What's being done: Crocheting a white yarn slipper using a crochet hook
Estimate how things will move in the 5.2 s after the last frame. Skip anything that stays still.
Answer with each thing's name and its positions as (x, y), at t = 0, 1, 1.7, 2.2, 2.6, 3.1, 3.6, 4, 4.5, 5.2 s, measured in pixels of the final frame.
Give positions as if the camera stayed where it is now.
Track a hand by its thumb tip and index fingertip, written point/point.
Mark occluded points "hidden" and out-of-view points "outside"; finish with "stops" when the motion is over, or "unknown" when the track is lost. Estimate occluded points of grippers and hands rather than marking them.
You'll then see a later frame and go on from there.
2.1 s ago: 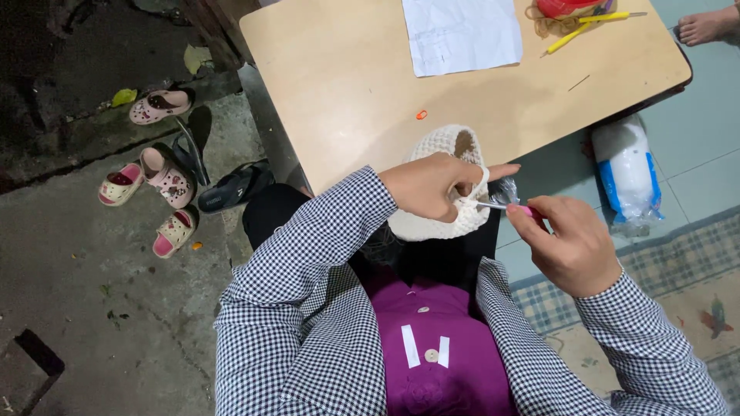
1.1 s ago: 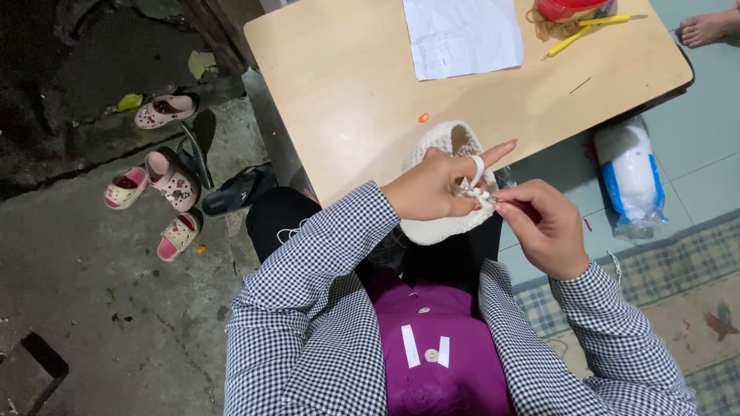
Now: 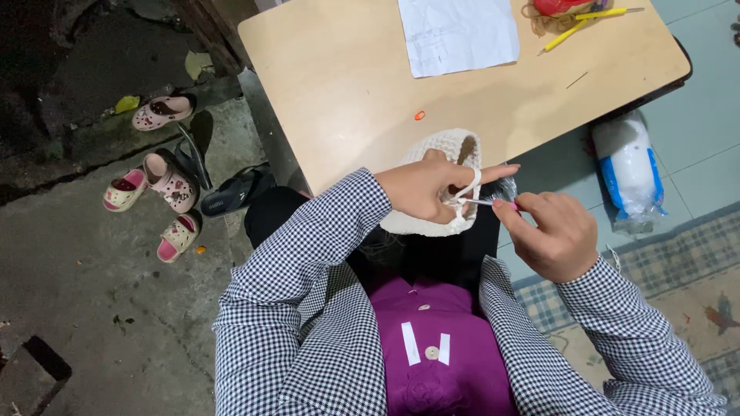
pink-handled crochet hook: (502, 205) (501, 214) (496, 208) (501, 211) (494, 217) (494, 181) (476, 172) (471, 177) (478, 167) (469, 159)
left hand: (447, 213)/(476, 205) (448, 218)/(487, 204) (455, 213)/(512, 165) (453, 218)/(515, 172) (452, 220)/(498, 200) (466, 200)/(500, 142) (457, 145)/(436, 165) (460, 144)/(465, 150) (421, 137)/(417, 139) (431, 158)/(465, 108)
right hand: (516, 203)/(502, 209) (514, 211)/(497, 219) (497, 213)/(493, 206) (510, 209)/(501, 216) (505, 219)/(493, 215) (490, 192)/(484, 178) (456, 181)/(455, 164) (452, 186)/(465, 187) (466, 181)/(453, 169) (461, 175)/(452, 150)

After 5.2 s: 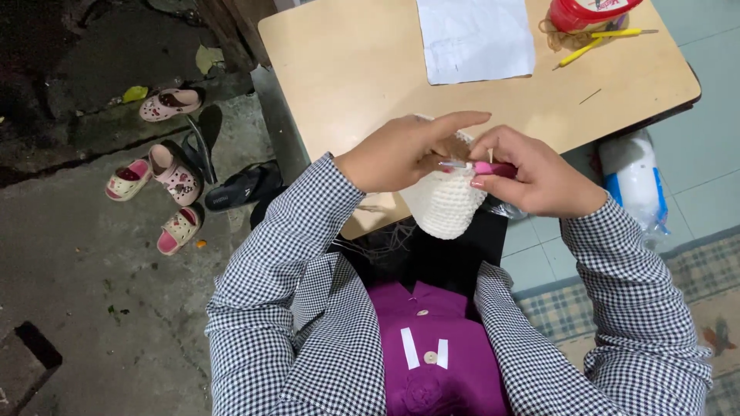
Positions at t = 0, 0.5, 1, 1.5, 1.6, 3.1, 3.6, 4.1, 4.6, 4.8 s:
white crocheted slipper with working yarn: (445, 191) (440, 183) (440, 162) (442, 170) (441, 170) (440, 186) (445, 188) (428, 196) (443, 178) (444, 181)
pink-handled crochet hook: (486, 169) (481, 192) (480, 203) (484, 207) (484, 207) (487, 214) (505, 220) (500, 211) (500, 166) (502, 174)
left hand: (449, 165)/(488, 117) (411, 180)/(417, 183) (466, 192)/(465, 154) (469, 205)/(469, 161) (468, 204)/(461, 147) (467, 216)/(480, 193) (459, 229)/(487, 199) (456, 225)/(470, 212) (459, 182)/(480, 126) (467, 193)/(469, 154)
right hand: (477, 184)/(469, 159) (480, 195)/(477, 186) (484, 202)/(498, 192) (488, 215)/(510, 203) (487, 215)/(510, 203) (485, 222)/(497, 212) (465, 227)/(509, 188) (464, 221)/(485, 174) (476, 187)/(484, 144) (476, 195)/(486, 149)

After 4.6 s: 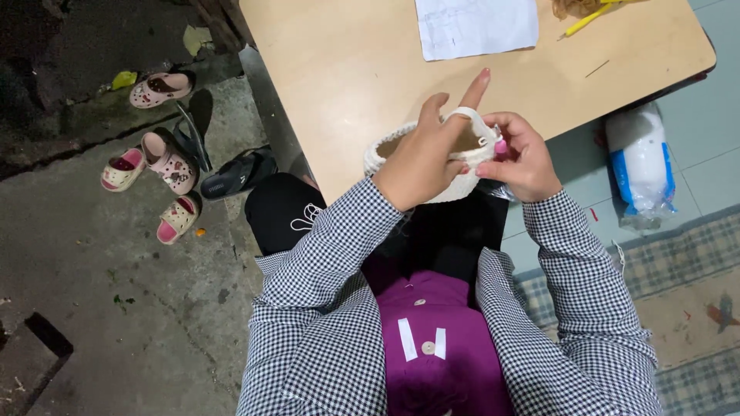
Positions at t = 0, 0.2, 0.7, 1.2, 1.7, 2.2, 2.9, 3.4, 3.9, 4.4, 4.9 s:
white crocheted slipper with working yarn: (439, 162) (440, 165) (432, 172) (435, 167) (423, 163) (410, 161) (417, 164) (424, 164) (416, 151) (422, 150) (430, 168)
pink-handled crochet hook: (499, 147) (502, 155) (501, 171) (492, 164) (483, 148) (482, 138) (479, 131) (481, 135) (477, 120) (484, 117) (476, 104)
left hand: (456, 165)/(477, 105) (465, 177)/(466, 135) (453, 172)/(471, 163) (440, 177)/(448, 160) (397, 176)/(413, 135) (394, 150)/(385, 138) (449, 128)/(456, 109) (436, 135)/(441, 114) (433, 111)/(444, 105) (436, 107)/(449, 97) (426, 140)/(442, 98)
right hand: (475, 170)/(483, 123) (475, 178)/(485, 129) (466, 177)/(482, 154) (458, 166)/(471, 147) (450, 151)/(463, 134) (452, 150)/(458, 123) (450, 144)/(457, 118) (452, 149)/(460, 122) (475, 126)/(493, 98) (481, 122)/(475, 98) (475, 106)/(473, 83)

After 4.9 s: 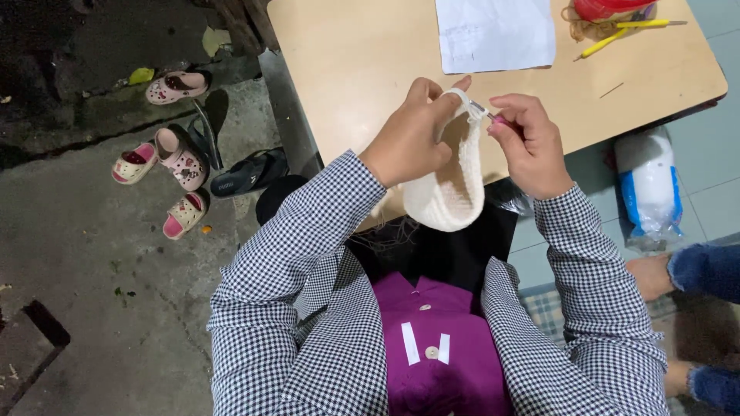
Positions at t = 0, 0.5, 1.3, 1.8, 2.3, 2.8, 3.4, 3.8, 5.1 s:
pink-handled crochet hook: (495, 119) (486, 114) (494, 124) (505, 138) (485, 160) (493, 134) (499, 136) (482, 145) (478, 147)
left hand: (444, 151)/(462, 111) (449, 124)/(429, 122) (454, 114)/(451, 116) (461, 136)/(480, 110) (467, 138)/(478, 121) (467, 142)/(464, 135) (460, 150)/(466, 127) (454, 145)/(458, 133) (464, 143)/(473, 121)
right hand: (494, 121)/(494, 99) (487, 120)/(483, 104) (501, 132)/(490, 116) (505, 143)/(513, 121) (493, 161)/(486, 160) (499, 144)/(499, 121) (504, 146)/(500, 129) (507, 152)/(489, 150) (482, 149)/(481, 141)

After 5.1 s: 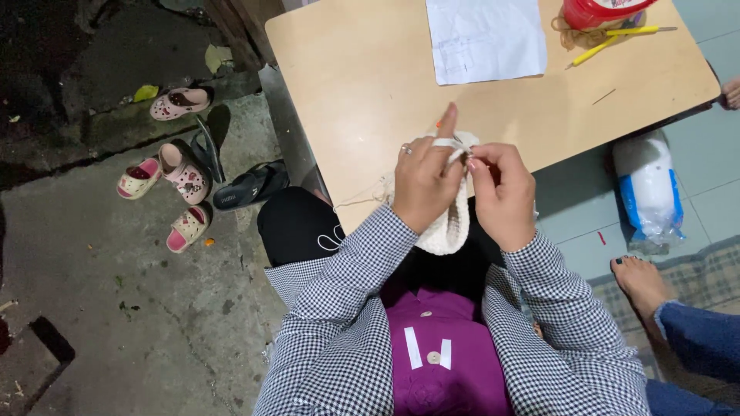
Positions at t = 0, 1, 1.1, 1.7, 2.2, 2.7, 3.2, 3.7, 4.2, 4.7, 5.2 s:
white crocheted slipper with working yarn: (445, 202) (429, 198) (430, 198) (444, 198) (444, 200) (435, 197) (430, 205) (431, 207) (424, 220) (422, 220) (413, 188)
pink-handled crochet hook: (472, 156) (466, 157) (466, 157) (470, 148) (465, 141) (461, 144) (449, 152) (448, 158) (439, 176) (452, 174) (431, 141)
left hand: (458, 153)/(465, 131) (455, 154)/(453, 128) (454, 155)/(453, 138) (451, 141)/(452, 107) (450, 139)/(463, 105) (443, 155)/(449, 117) (428, 165)/(447, 141) (428, 180)/(443, 131) (418, 193)/(455, 123) (420, 202)/(436, 115) (410, 159)/(389, 82)
right hand: (476, 158)/(475, 151) (469, 159)/(476, 150) (468, 159)/(476, 150) (474, 160)/(468, 141) (480, 164)/(465, 140) (475, 161)/(457, 139) (461, 161)/(447, 150) (454, 163)/(451, 152) (443, 185)/(434, 175) (440, 182)/(434, 169) (436, 145)/(428, 133)

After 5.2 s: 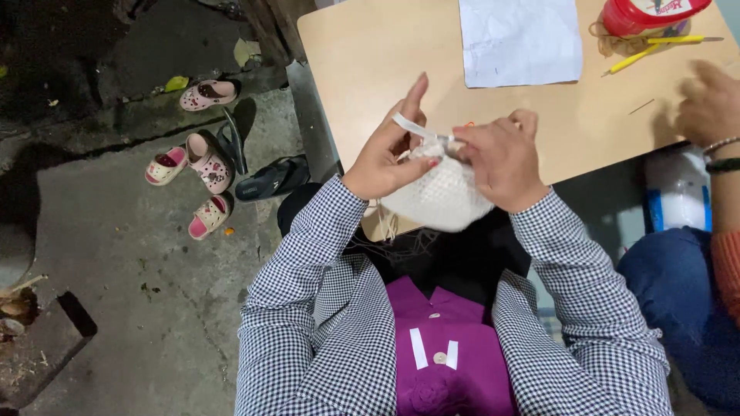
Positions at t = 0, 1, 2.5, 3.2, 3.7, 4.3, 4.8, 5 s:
white crocheted slipper with working yarn: (437, 187) (415, 118) (421, 118) (427, 166) (435, 185) (461, 193) (458, 186) (458, 183)
pink-handled crochet hook: (458, 141) (405, 111) (401, 106) (459, 124) (488, 146) (500, 181) (503, 175) (503, 172)
left hand: (436, 158)/(421, 79) (390, 160)/(360, 77) (368, 146)/(359, 126) (414, 151)/(414, 90) (442, 180)/(456, 117) (459, 198)/(461, 160) (465, 200)/(473, 162) (467, 202)/(477, 164)
right hand: (463, 146)/(455, 133) (401, 115)/(400, 96) (398, 109)/(403, 89) (462, 134)/(453, 111) (507, 158)/(494, 147) (527, 195)/(507, 187) (532, 193)/(509, 174) (533, 190)/(511, 173)

